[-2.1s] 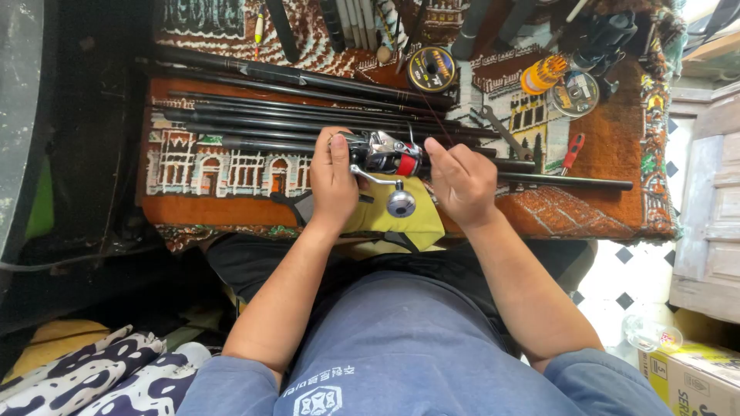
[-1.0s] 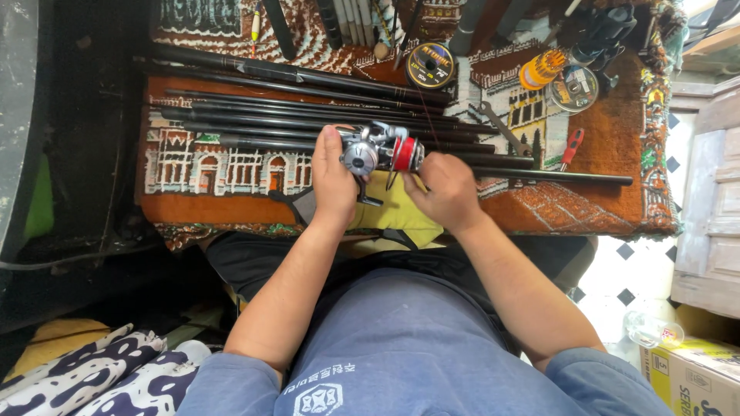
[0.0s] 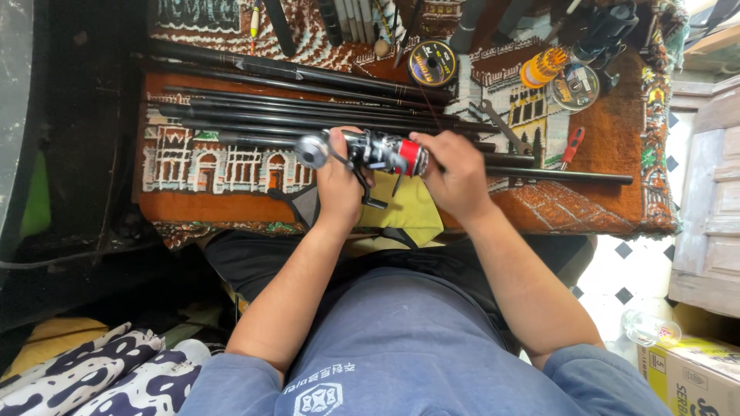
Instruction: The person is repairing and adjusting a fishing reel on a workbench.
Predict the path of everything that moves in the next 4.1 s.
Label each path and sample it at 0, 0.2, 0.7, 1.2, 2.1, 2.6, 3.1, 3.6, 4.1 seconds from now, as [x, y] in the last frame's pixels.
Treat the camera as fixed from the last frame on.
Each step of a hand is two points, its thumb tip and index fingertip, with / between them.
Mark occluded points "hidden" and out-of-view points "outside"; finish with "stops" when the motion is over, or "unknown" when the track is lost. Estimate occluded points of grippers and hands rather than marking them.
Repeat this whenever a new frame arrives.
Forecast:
silver spinning fishing reel with red line: [379, 154] [374, 148] [376, 143] [388, 155] [395, 165] [374, 152] [387, 159] [388, 157] [382, 154]
left hand: [332, 133]/[365, 136] [321, 133]/[354, 131] [323, 135]/[353, 133] [338, 135]/[367, 136] [343, 143]/[374, 139] [326, 143]/[349, 140] [330, 144]/[362, 140] [340, 148]/[364, 144] [318, 146]/[346, 138]
right hand: [417, 154]/[410, 140] [401, 174]/[410, 176] [403, 172]/[405, 165] [424, 137]/[420, 132] [434, 142]/[429, 139] [404, 179]/[409, 174] [417, 154]/[410, 149] [422, 162]/[429, 157] [396, 188]/[411, 186]

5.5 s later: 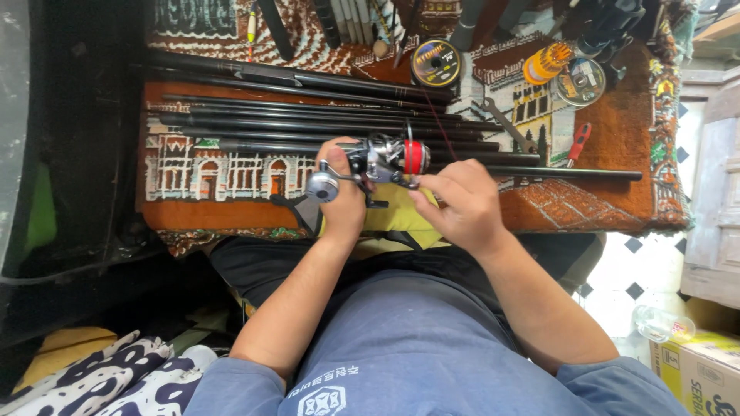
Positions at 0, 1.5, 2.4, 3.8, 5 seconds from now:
silver spinning fishing reel with red line: [383, 158] [407, 158] [424, 165] [384, 144] [402, 161]
left hand: [332, 150]/[356, 143] [335, 148]/[350, 126] [309, 330]/[63, 267] [356, 151]/[356, 141] [397, 173]/[377, 151]
right hand: [411, 188]/[416, 184] [420, 177]/[444, 149] [443, 194]/[462, 155] [418, 164]/[418, 157] [434, 128]/[429, 129]

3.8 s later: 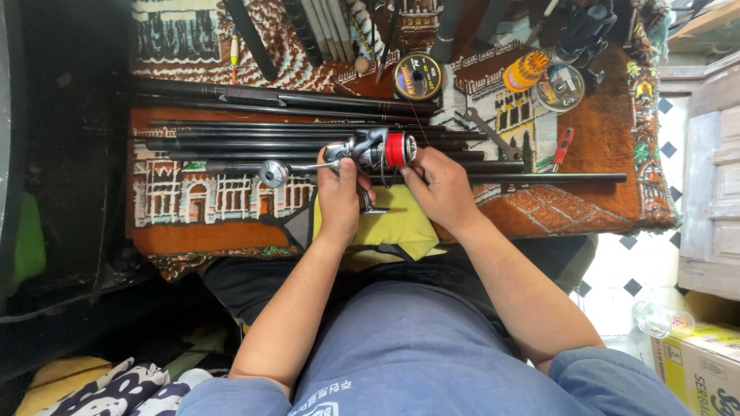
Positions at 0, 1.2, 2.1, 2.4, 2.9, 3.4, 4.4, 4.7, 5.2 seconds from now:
silver spinning fishing reel with red line: [370, 151] [388, 168] [376, 157] [380, 158] [395, 168] [388, 165] [390, 164] [388, 162] [393, 168]
left hand: [342, 159]/[342, 150] [383, 180]/[363, 158] [356, 166]/[349, 152] [365, 169]/[353, 152] [384, 175]/[360, 157] [371, 171]/[359, 153] [376, 166]/[360, 152] [377, 169]/[355, 148] [389, 179]/[364, 153]
right hand: [404, 169]/[404, 162] [417, 133]/[412, 135] [399, 187]/[405, 183] [400, 186]/[406, 177] [423, 134]/[413, 132] [410, 170]/[411, 149] [409, 197]/[415, 193] [414, 190]/[417, 189] [427, 142]/[417, 133]

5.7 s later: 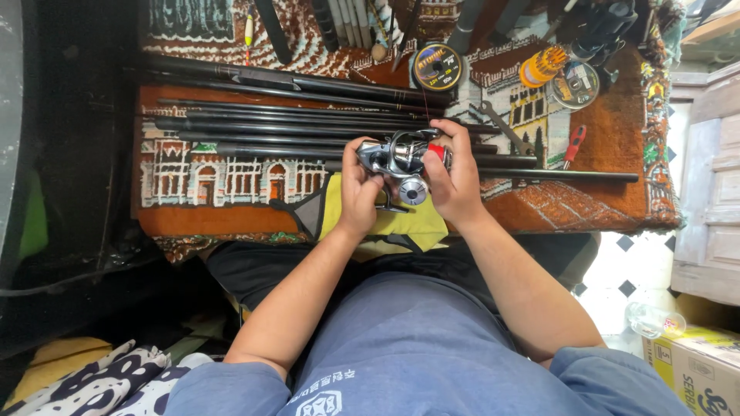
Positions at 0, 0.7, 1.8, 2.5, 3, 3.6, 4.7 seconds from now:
silver spinning fishing reel with red line: [402, 156] [417, 162] [392, 152] [393, 138] [407, 151] [394, 143] [394, 145]
left hand: [384, 177]/[376, 143] [424, 198]/[425, 179] [377, 168]/[388, 194] [370, 159]/[389, 177] [374, 163]/[391, 185] [366, 158]/[385, 178] [374, 162]/[390, 181]
right hand: [428, 154]/[432, 124] [450, 152]/[445, 124] [414, 168]/[429, 177] [418, 167]/[425, 160] [444, 120]/[435, 119] [420, 162]/[425, 144] [423, 158]/[421, 154]

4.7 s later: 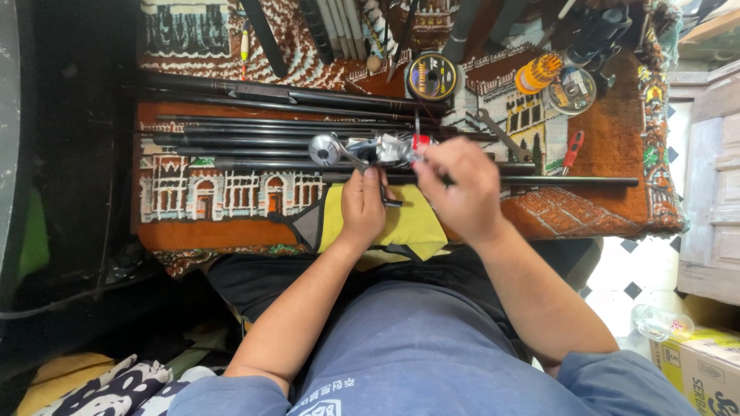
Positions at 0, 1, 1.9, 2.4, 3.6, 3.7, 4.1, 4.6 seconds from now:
silver spinning fishing reel with red line: [387, 150] [388, 151] [389, 153] [402, 163] [402, 164] [397, 165] [390, 161] [399, 166]
left hand: [369, 168]/[385, 186] [366, 168]/[383, 186] [371, 169]/[386, 187] [380, 175]/[390, 200] [379, 179]/[389, 201] [374, 178]/[386, 201] [365, 176]/[378, 197] [373, 181]/[379, 201]
right hand: [417, 162]/[414, 159] [409, 178]/[417, 174] [409, 186]/[421, 191] [443, 151]/[449, 153] [433, 144]/[429, 146] [429, 159]/[421, 159] [414, 193]/[427, 197] [434, 133]/[431, 133]

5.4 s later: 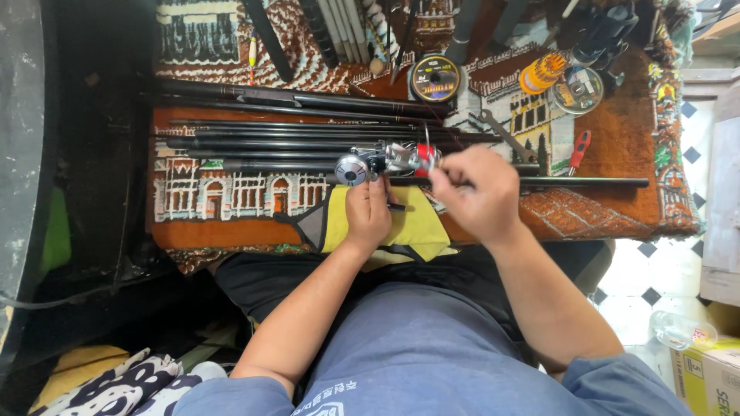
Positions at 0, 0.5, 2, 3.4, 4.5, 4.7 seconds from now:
right hand: [430, 168]/[437, 169] [412, 185]/[422, 183] [419, 188]/[425, 183] [422, 186]/[431, 182] [420, 192]/[426, 196] [422, 192]/[428, 190]

